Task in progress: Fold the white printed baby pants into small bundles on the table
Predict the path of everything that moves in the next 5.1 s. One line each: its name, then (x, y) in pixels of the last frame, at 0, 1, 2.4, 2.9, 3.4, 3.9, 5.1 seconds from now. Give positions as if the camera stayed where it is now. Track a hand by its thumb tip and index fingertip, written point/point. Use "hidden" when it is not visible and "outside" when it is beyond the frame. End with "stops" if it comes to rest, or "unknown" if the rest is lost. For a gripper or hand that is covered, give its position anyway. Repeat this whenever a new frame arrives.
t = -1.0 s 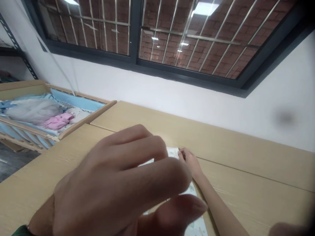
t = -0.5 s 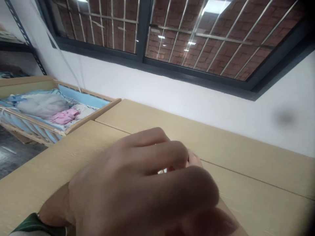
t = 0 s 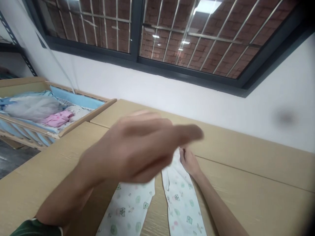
white printed baby pants: (166, 180) (163, 179) (151, 175) (150, 175) stops
left hand: (170, 144)/(198, 143) (152, 144)/(150, 143) (144, 134)/(145, 134) stops
right hand: (181, 148)/(181, 151) (186, 151)/(185, 151) (177, 151)/(176, 146) (177, 151)/(176, 145) (177, 152)/(175, 148) stops

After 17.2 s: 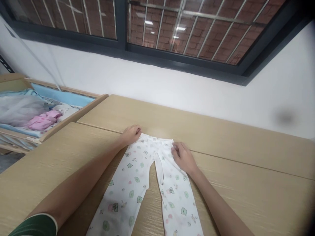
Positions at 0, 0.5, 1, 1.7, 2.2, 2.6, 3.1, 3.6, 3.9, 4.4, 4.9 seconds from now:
white printed baby pants: (147, 172) (147, 172) (147, 172) (147, 172) (147, 172) (147, 173) (147, 173) (146, 173) (157, 174) (159, 178) (158, 181)
left hand: (140, 131)/(140, 132) (140, 131)/(140, 133) (140, 131)/(140, 132) (140, 131)/(140, 133) (140, 131)/(140, 133) (140, 131)/(141, 132) (140, 131)/(141, 132) (170, 153)/(165, 154) outside/(188, 233) outside outside
right hand: (174, 148)/(172, 145) (174, 148)/(172, 145) (174, 148)/(172, 145) (174, 148)/(172, 145) (174, 148)/(172, 146) (173, 147)/(172, 145) (174, 148)/(172, 145) (174, 147)/(172, 145) (176, 145)/(176, 138) (175, 146)/(174, 142) (177, 148)/(177, 142)

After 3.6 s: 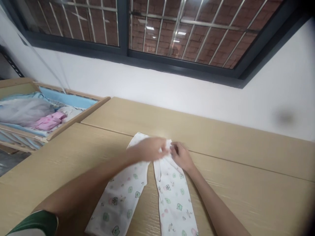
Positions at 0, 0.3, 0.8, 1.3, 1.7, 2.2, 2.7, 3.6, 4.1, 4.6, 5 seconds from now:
white printed baby pants: (145, 172) (155, 173) (157, 176) (156, 178) (139, 181) (123, 185) (121, 196) (130, 185) (145, 203) (143, 217) (148, 212)
left hand: (167, 151)/(162, 152) outside/(182, 226) outside outside (152, 224)/(154, 225) outside unknown
right hand: (172, 147)/(171, 145) (174, 145)/(175, 138) (173, 146)/(172, 142) (174, 148)/(175, 142) (160, 135)/(163, 132) (133, 137)/(134, 133) (90, 211)/(90, 181) (131, 150)/(133, 138) (168, 189)/(162, 180) (159, 219)/(155, 202) outside/(148, 215)

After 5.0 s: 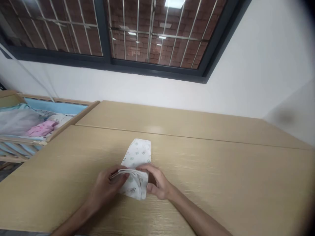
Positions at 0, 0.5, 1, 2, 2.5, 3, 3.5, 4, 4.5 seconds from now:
white printed baby pants: (136, 168) (137, 164) (137, 155) (139, 155) stops
left hand: (127, 172)/(128, 171) (129, 173)/(129, 164) (133, 154)/(128, 139) (131, 157)/(133, 151) stops
right hand: (143, 191)/(136, 169) (140, 171)/(139, 173) (143, 144)/(144, 144) (147, 145)/(149, 138) (146, 145)/(148, 140) (146, 145)/(146, 141) stops

